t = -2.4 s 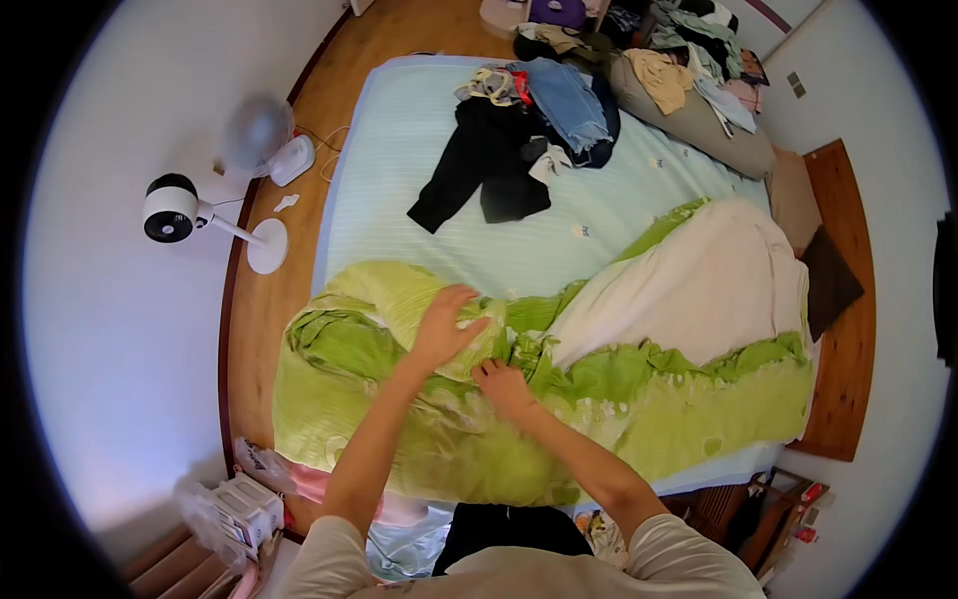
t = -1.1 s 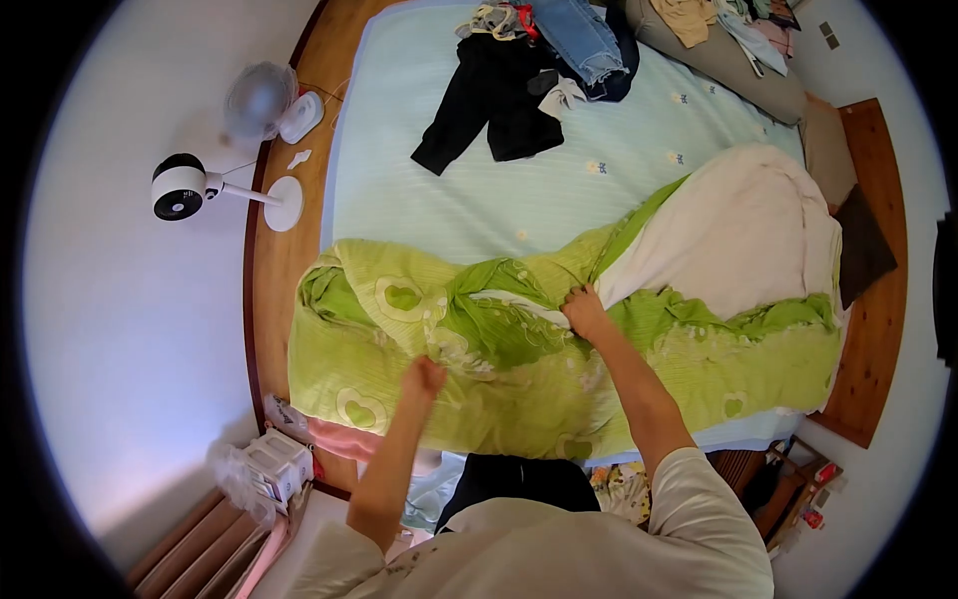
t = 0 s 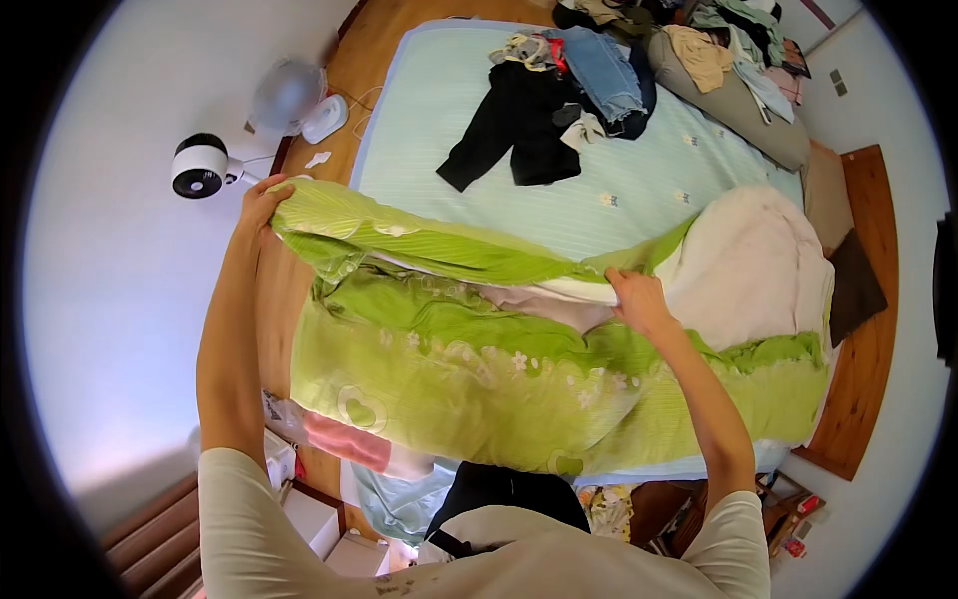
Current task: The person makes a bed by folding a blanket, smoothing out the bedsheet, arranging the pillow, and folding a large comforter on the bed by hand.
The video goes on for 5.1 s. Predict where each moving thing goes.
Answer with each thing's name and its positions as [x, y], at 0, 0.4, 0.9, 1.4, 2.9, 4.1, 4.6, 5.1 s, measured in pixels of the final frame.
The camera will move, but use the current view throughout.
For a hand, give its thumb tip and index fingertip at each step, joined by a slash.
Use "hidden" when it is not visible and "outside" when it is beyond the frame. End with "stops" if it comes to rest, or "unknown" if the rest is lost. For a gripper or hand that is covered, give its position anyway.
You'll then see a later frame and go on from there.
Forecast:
green comforter with heart pattern: [561, 344] [504, 332] [517, 349] [489, 357] [688, 406] [763, 378] [780, 365] [788, 361]
left hand: [291, 185]/[289, 180] [263, 224]/[259, 209] [320, 350]/[312, 345] [259, 350]/[257, 341] [629, 444]/[635, 427] [775, 326]/[754, 317] [785, 313]/[769, 301] [804, 297]/[791, 287]
right hand: [621, 300]/[618, 281] [571, 401]/[545, 374] [524, 428]/[509, 409] [550, 457]/[534, 429] [683, 500]/[683, 494] [759, 446]/[761, 437] [818, 377]/[825, 372] [822, 361]/[830, 352]

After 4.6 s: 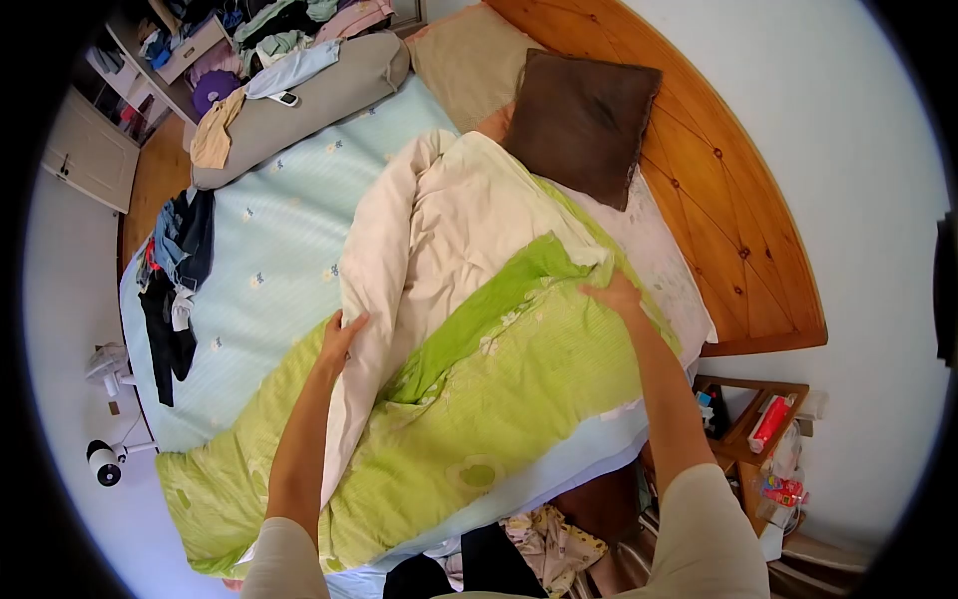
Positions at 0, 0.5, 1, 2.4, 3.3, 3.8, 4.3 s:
green comforter with heart pattern: [442, 367] [438, 358] [419, 353] [422, 388] [362, 433] [362, 440] [408, 422]
left hand: [365, 313]/[352, 311] [382, 259]/[378, 258] [449, 322]/[429, 296] [509, 447]/[522, 414] [300, 495]/[312, 496] [282, 556]/[285, 548] [367, 535]/[347, 525]
right hand: [591, 291]/[613, 267] [572, 269]/[575, 245] [542, 180]/[538, 177] [654, 306]/[670, 301] [631, 334]/[638, 339] [681, 240]/[674, 237] [652, 334]/[670, 330]

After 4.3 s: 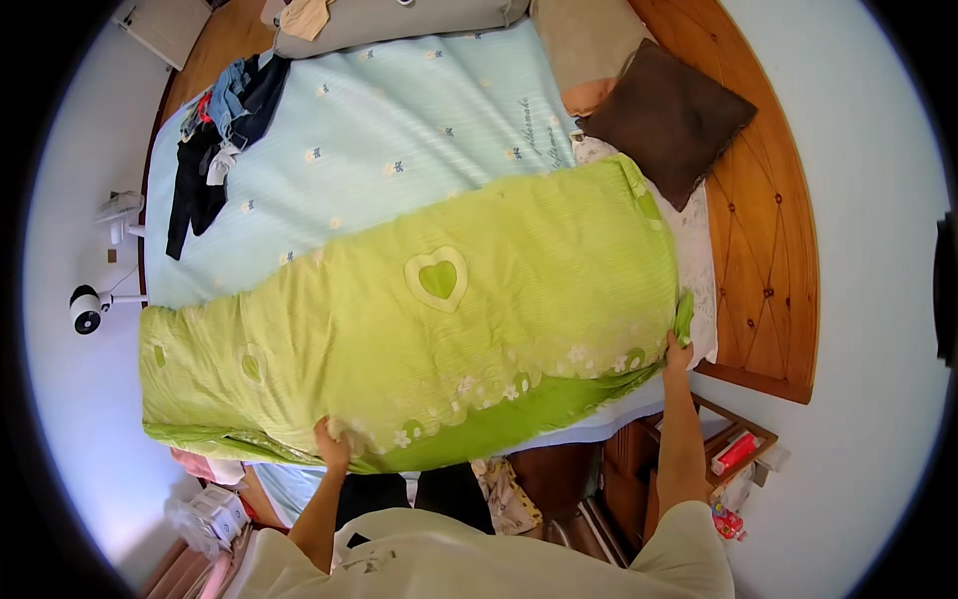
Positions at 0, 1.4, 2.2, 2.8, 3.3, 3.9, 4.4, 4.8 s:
green comforter with heart pattern: [427, 329] [272, 380] [256, 375] [273, 358] [263, 343] [273, 368] [240, 382] [194, 385]
left hand: [342, 433]/[326, 417] [290, 356]/[330, 353] [305, 433]/[300, 418] [276, 298]/[267, 280] [278, 276]/[267, 251] [320, 453]/[314, 426] [248, 466]/[240, 454] [160, 432]/[157, 441]
right hand: [670, 328]/[684, 332] [309, 504]/[292, 471] [292, 350]/[281, 321] [373, 242]/[375, 235] [362, 230]/[358, 208] [429, 447]/[418, 424] [349, 472]/[342, 446] [255, 468]/[257, 450]

